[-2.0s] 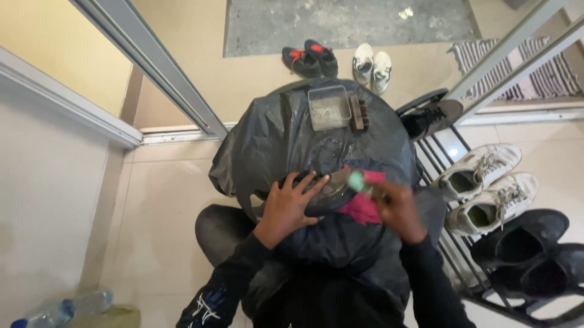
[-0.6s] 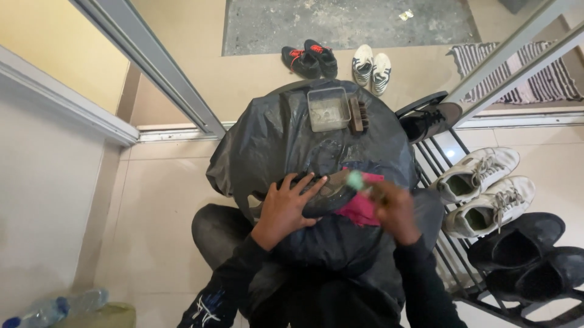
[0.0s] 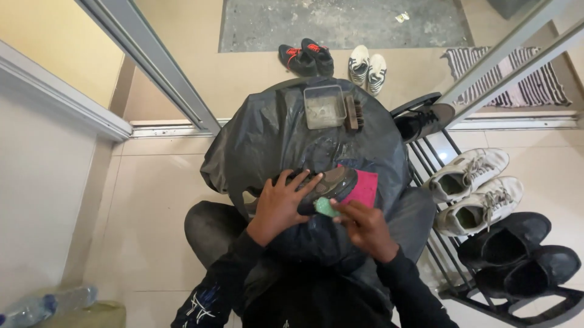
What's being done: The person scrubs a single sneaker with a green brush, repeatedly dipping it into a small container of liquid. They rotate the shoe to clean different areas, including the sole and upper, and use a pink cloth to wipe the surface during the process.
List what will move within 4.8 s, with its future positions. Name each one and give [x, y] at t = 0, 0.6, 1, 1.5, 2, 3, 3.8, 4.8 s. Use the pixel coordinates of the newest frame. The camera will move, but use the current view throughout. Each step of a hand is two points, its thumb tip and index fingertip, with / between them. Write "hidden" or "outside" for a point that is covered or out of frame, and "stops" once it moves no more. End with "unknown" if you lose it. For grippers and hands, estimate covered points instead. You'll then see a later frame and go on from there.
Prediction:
grey-brown sneaker with black laces: [306, 190] [303, 194] [315, 197] [325, 215] [316, 220] [308, 196] [296, 167] [291, 178]
green scrubbing brush: [328, 209] [355, 178] [380, 180] [395, 209] [394, 209] [340, 220] [330, 190] [342, 160]
left hand: [308, 218]/[320, 177] [308, 219]/[321, 178] [307, 224]/[328, 187] [317, 252]/[333, 204] [303, 259]/[314, 210] [297, 203]/[297, 189] [284, 175]/[293, 170] [285, 172]/[286, 157]
right hand: [333, 218]/[330, 207] [368, 189]/[356, 177] [381, 190]/[382, 179] [402, 219]/[395, 201] [409, 216]/[395, 200] [343, 230]/[339, 216] [332, 195]/[330, 184] [351, 175]/[348, 165]

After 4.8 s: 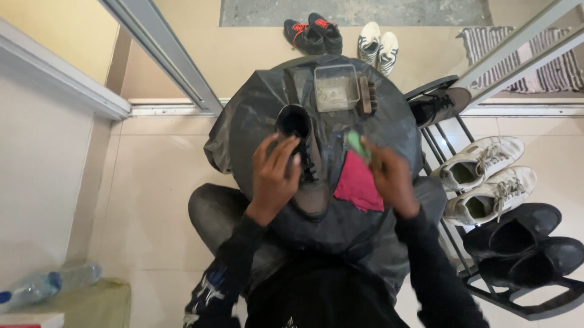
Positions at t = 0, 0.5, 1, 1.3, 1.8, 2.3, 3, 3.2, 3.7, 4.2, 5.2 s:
grey-brown sneaker with black laces: [303, 162] [304, 163] [303, 162] [303, 162] [302, 161] [294, 163] [304, 174] [300, 176] [288, 182] [278, 186] [270, 188]
green scrubbing brush: [357, 145] [329, 81] [329, 98] [329, 98] [339, 85] [342, 187] [373, 185] [353, 177] [351, 172] [320, 149] [307, 153]
pink cloth: [360, 183] [360, 183] [360, 183] [360, 183] [360, 183] [360, 183] [360, 183] [360, 183] [356, 173] [316, 176] [311, 180]
left hand: [297, 157]/[299, 140] [319, 134]/[302, 128] [315, 131]/[308, 130] [315, 130]/[307, 131] [318, 132]/[307, 130] [298, 131]/[295, 139] [289, 139]/[290, 155] [286, 141]/[288, 156] [268, 146]/[275, 159] [258, 151]/[260, 163] [247, 152]/[253, 168]
right hand: [366, 161]/[363, 150] [338, 86]/[335, 83] [343, 92]/[337, 89] [339, 94]/[334, 92] [350, 91]/[346, 86] [348, 201]/[347, 182] [372, 194]/[370, 187] [358, 188]/[357, 183] [345, 183]/[355, 188] [310, 166]/[312, 167] [311, 162]/[308, 157]

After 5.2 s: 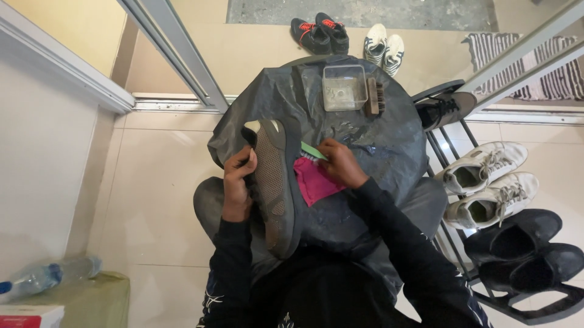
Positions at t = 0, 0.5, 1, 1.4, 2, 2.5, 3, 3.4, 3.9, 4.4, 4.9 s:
green scrubbing brush: [313, 152] [308, 149] [309, 151] [317, 154] [314, 159] [315, 148] [327, 147] [340, 184] [314, 196] [409, 142] [386, 138]
pink cloth: [317, 179] [315, 180] [319, 180] [323, 178] [320, 182] [320, 179] [322, 174] [322, 174] [324, 170] [348, 162] [344, 159]
left hand: [256, 149]/[261, 165] [249, 156]/[255, 166] [250, 158]/[253, 169] [256, 157]/[259, 171] [258, 158]/[260, 167] [254, 159]/[259, 167] [255, 158]/[258, 168] [255, 159]/[262, 165] [246, 161]/[253, 162] [252, 159]/[260, 162] [260, 159]/[264, 168]
right hand: [317, 161]/[315, 156] [314, 160]/[316, 158] [316, 161]/[315, 159] [329, 164]/[321, 157] [322, 165]/[316, 157] [326, 155]/[319, 155] [334, 158]/[330, 154] [348, 197]/[344, 184] [323, 200]/[314, 190] [381, 144]/[383, 148] [372, 141]/[374, 141]

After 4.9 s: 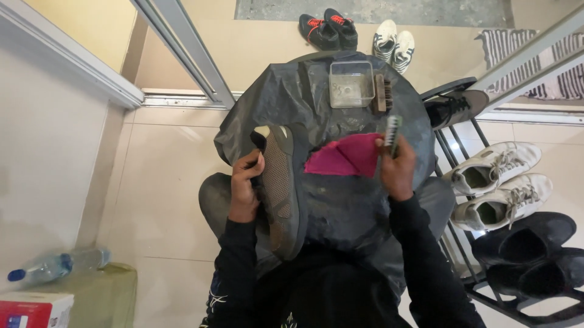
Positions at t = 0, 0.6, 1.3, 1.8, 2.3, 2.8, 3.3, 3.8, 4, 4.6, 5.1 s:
grey-brown sneaker with black laces: [285, 189] [272, 193] [283, 185] [325, 163] [319, 160] [320, 161] [322, 163] stops
green scrubbing brush: [392, 136] [329, 151] [381, 138] [385, 158] [358, 171] [343, 163] [336, 199] [342, 180] [337, 191] [339, 186] [322, 222]
pink cloth: [348, 156] [330, 173] [359, 156] stops
left hand: [263, 155]/[267, 164] [252, 161]/[256, 168] [267, 153]/[270, 160] [320, 129]/[325, 131] [318, 124]/[317, 121] [331, 130]/[321, 122] [333, 132]/[322, 121] stops
right hand: [377, 138]/[379, 139] [343, 161]/[329, 145] [383, 150]/[380, 142] [385, 169]/[385, 161] [358, 183]/[360, 157] [353, 172]/[349, 164] [343, 200]/[338, 195] [354, 188]/[353, 188] [375, 212]/[348, 187] [350, 196]/[346, 191] [342, 225]/[335, 224]

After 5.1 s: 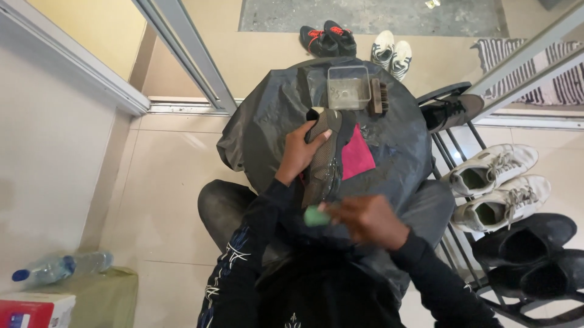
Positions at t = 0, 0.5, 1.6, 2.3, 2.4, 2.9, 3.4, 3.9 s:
green scrubbing brush: [318, 216] [332, 194] [345, 133] [329, 175] [326, 191] [333, 187] [345, 179] [316, 223]
right hand: [338, 219]/[331, 218] [346, 194]/[340, 197] [355, 146]/[355, 139] [343, 181]/[340, 177] [342, 191]/[334, 190] [353, 192]/[346, 192] [355, 187]/[351, 179] [341, 227]/[316, 214]

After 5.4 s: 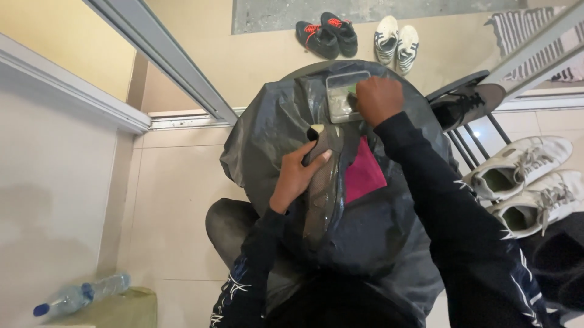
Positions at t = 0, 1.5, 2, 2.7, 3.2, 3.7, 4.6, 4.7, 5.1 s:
green scrubbing brush: [352, 98] [358, 133] [358, 144] [357, 158] [360, 132] [348, 152] [341, 139] [341, 121] [349, 154]
left hand: [329, 154]/[321, 142] [324, 145]/[320, 154] [327, 145]/[322, 158] [328, 146]/[317, 151] [326, 139]/[321, 164] [317, 139]/[316, 166] stops
right hand: [366, 94]/[368, 102] [371, 136]/[366, 135] [374, 152]/[367, 141] [375, 166]/[366, 156] [372, 144]/[368, 133] [362, 157]/[355, 147] [350, 141]/[348, 134] [352, 130]/[349, 126] [365, 161]/[355, 152]

